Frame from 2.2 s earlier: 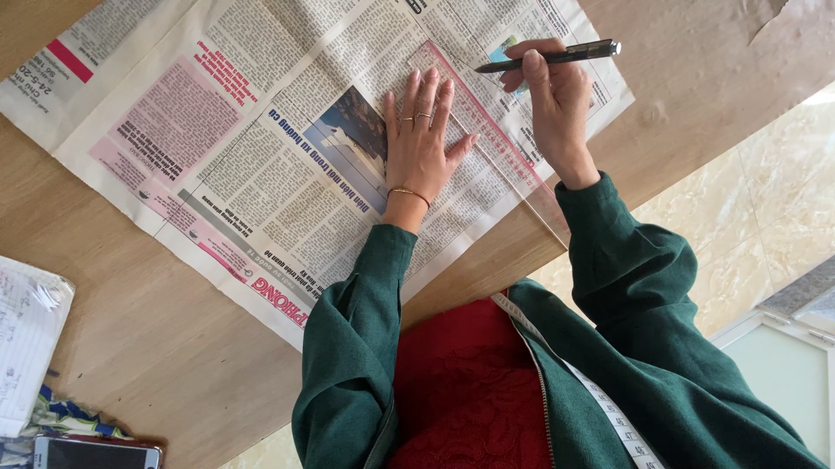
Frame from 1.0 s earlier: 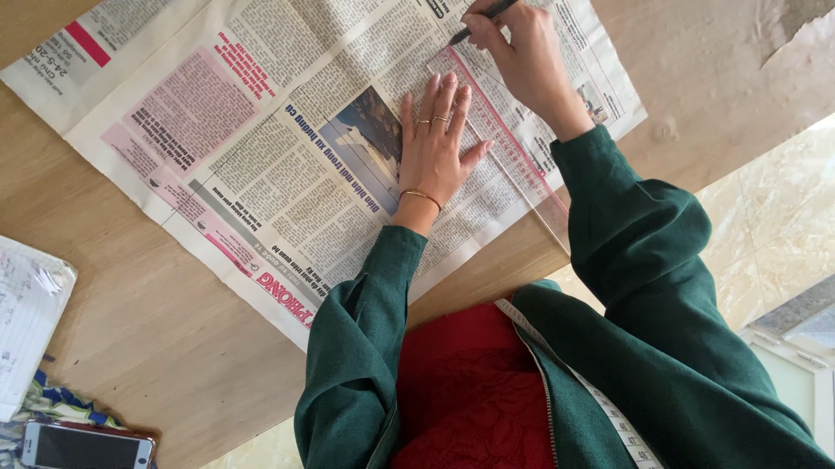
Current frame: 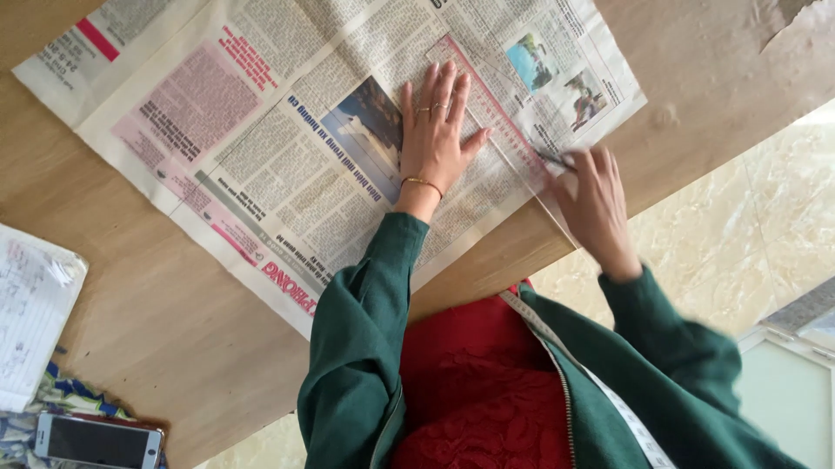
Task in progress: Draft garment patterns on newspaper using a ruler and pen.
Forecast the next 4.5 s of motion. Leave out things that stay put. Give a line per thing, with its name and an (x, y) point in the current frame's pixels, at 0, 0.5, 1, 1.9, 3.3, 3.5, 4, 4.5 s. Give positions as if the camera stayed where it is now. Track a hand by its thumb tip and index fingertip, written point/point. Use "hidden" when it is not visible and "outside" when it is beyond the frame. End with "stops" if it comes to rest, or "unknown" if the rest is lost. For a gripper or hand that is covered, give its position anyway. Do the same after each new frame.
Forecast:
clear red ruler: (514, 151) (511, 179) (441, 247) (436, 248) (437, 252) (439, 252) (484, 193) (434, 95)
black pen: (556, 159) (549, 271) (486, 303) (479, 293) (352, 116) (423, 175) (538, 247) (466, 82)
left hand: (493, 128)/(466, 71) (410, 159)/(394, 132) (411, 197)/(371, 150) (409, 200)/(368, 153) (415, 207)/(365, 155) (414, 207)/(366, 155) (421, 215)/(381, 168) (435, 203)/(386, 166)
right hand: (553, 176)/(567, 152) (549, 271)/(550, 244) (484, 306)/(486, 279) (475, 307)/(480, 277) (338, 130)/(350, 135) (419, 188)/(425, 188) (540, 253)/(528, 213) (459, 96)/(435, 58)

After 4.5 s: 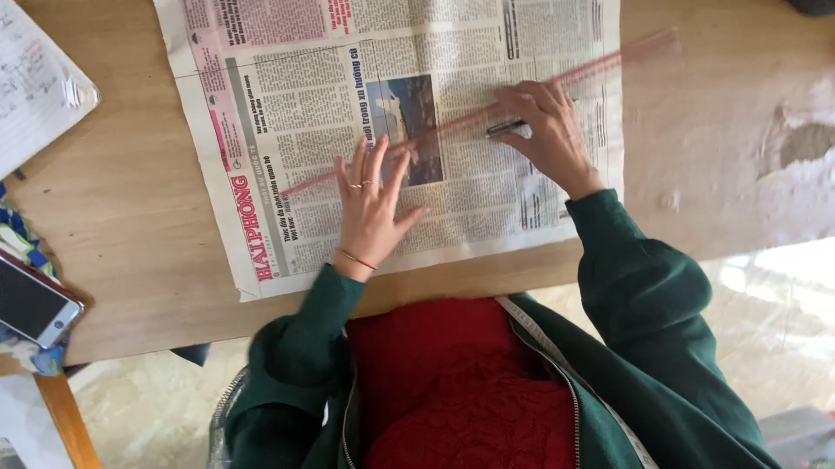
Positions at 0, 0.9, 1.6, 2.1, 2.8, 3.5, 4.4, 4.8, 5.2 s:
clear red ruler: (480, 120) (386, 125) (264, 174) (270, 163) (269, 177) (310, 94) outside stops
black pen: (509, 126) (432, 116) (261, 166) (144, 291) (218, 153) (320, 121) (303, 249) outside outside
left hand: (430, 210)/(409, 153) (368, 231)/(307, 199) (275, 301)/(184, 315) (275, 296)/(190, 302) (282, 292)/(183, 299) (334, 232)/(256, 221) (58, 388)/(21, 392) outside outside
right hand: (497, 135)/(497, 92) (411, 123)/(414, 90) (250, 155)/(232, 153) (136, 316)/(129, 317) (210, 184)/(207, 178) (300, 130)/(294, 116) (291, 261)/(288, 244) outside outside

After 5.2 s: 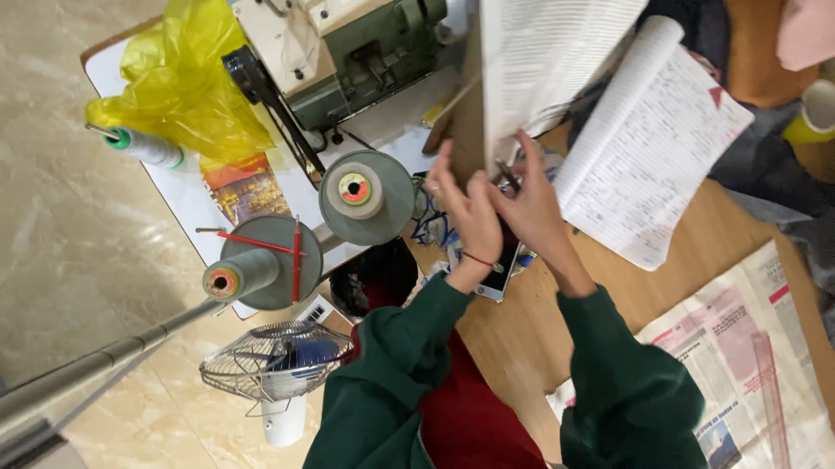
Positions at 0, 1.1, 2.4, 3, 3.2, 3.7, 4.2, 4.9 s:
black pen: (509, 177) (530, 186) (484, 234) (400, 343) (346, 327) (366, 262) (605, 451) outside
curved cardboard template with colorful print: (245, 189) (245, 189) (245, 189) (270, 193) (272, 197) (272, 210) (504, 396) outside
cut newspaper piece: (551, 63) (607, 65) (480, 148) (480, 148) (480, 148) (480, 148) (480, 148) hidden
brown pressing cushion: (463, 117) (530, 116) (438, 132) (438, 132) (438, 132) (438, 132) (438, 132) hidden
left hand: (480, 175)/(451, 145) (489, 175)/(474, 143) (155, 233)/(133, 228) (255, 209)/(237, 170) (255, 219)/(254, 178) (176, 213)/(167, 199) (445, 393)/(399, 327) outside
right hand: (475, 181)/(519, 127) (502, 171)/(536, 162) (455, 232)/(476, 189) (381, 353)/(378, 315) (343, 333)/(335, 294) (319, 290)/(324, 286) (562, 442)/(565, 431) outside

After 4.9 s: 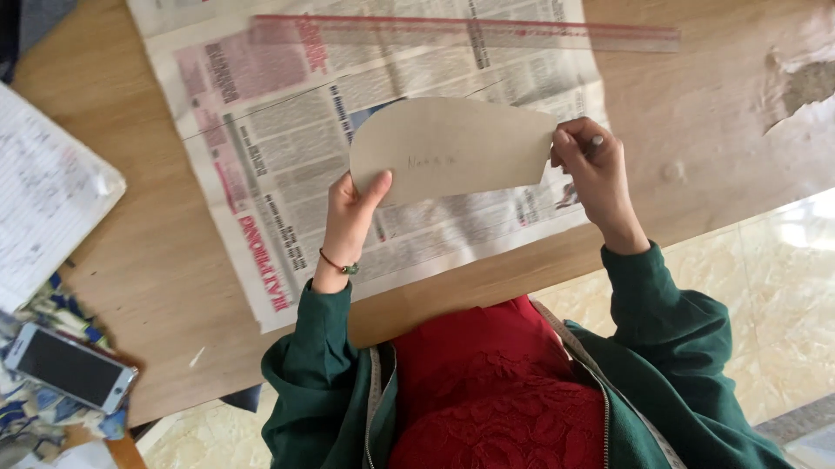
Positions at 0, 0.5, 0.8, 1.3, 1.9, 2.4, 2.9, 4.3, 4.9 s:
clear red ruler: (467, 34) (483, 47) (491, 26) hidden hidden hidden hidden hidden hidden
black pen: (587, 145) (574, 56) (580, 21) (501, 96) (495, 97) (485, 134) (481, 143) (509, 38) (488, 50)
curved cardboard template with colorful print: (450, 149) (446, 132) (456, 113) (446, 108) (448, 54) (448, 54) (448, 54) (443, 50) (433, 76)
left hand: (385, 180)/(384, 184) (382, 121)/(398, 105) (376, 128)/(356, 94) (398, 148)/(365, 108) (461, 171)/(445, 131) (460, 170)/(445, 130) (459, 170)/(445, 132) (458, 171)/(444, 129) (449, 160)/(416, 117)
right hand: (554, 135)/(548, 145) (543, 63)/(541, 40) (525, 31)/(542, 11) (460, 147)/(445, 105) (519, 79)/(475, 85) (460, 122)/(471, 120) (458, 128)/(470, 130) (472, 43)/(491, 31) (449, 73)/(471, 49)

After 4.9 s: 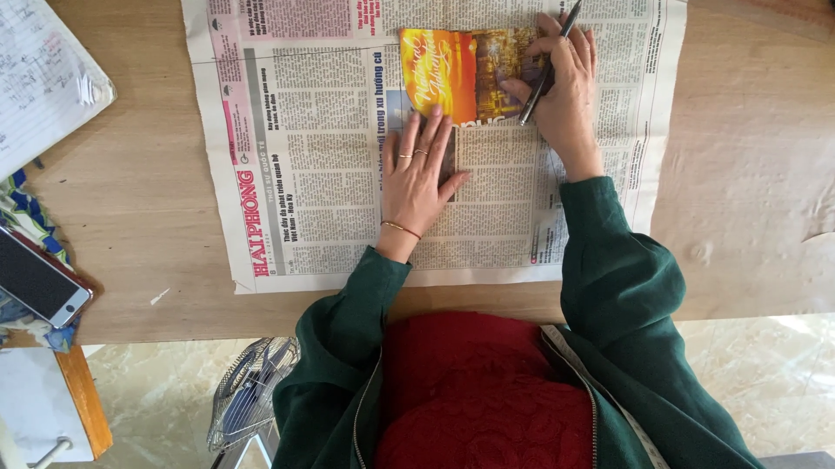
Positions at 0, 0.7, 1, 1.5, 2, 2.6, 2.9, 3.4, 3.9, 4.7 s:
black pen: (551, 63) (597, 67) (611, 77) (613, 64) (611, 70) (610, 71) (611, 70) (608, 71) (610, 73) (620, 134)
left hand: (474, 173)/(450, 118) (472, 169)/(447, 114) (474, 169)/(446, 113) (474, 169)/(447, 114) (473, 171)/(447, 115) (473, 171)/(446, 115) (473, 170)/(446, 115) (473, 171)/(447, 116) (473, 171)/(447, 116) (436, 113)/(442, 107)
right hand: (500, 78)/(532, 55) (566, 61)/(580, 46) (588, 65)/(596, 63) (589, 45)/(603, 53) (589, 53)/(597, 59) (588, 55)/(596, 61) (587, 56)/(597, 60) (588, 57)/(596, 60) (588, 58)/(596, 61) (627, 122)/(613, 101)

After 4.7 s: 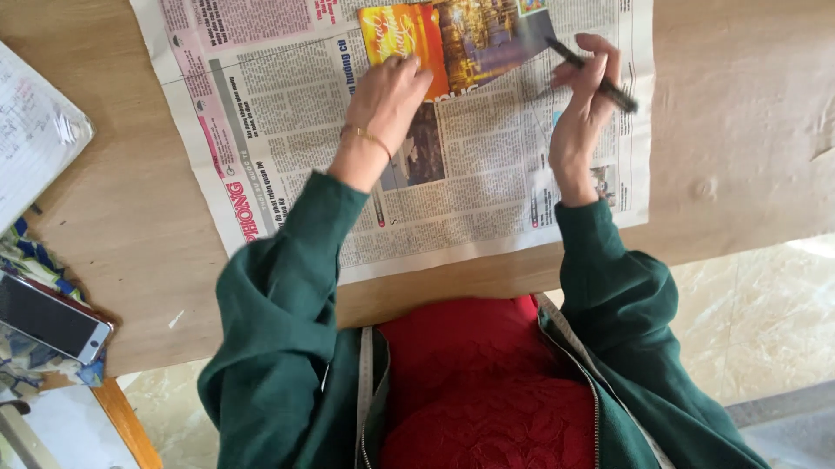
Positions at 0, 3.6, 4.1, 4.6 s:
black pen: (591, 74) (561, 93) stops
curved cardboard template with colorful print: (457, 44) hidden hidden (477, 65)
right hand: (596, 60)/(579, 42) (568, 71)/(560, 69) (568, 72)/(560, 69) (567, 81)/(554, 72)

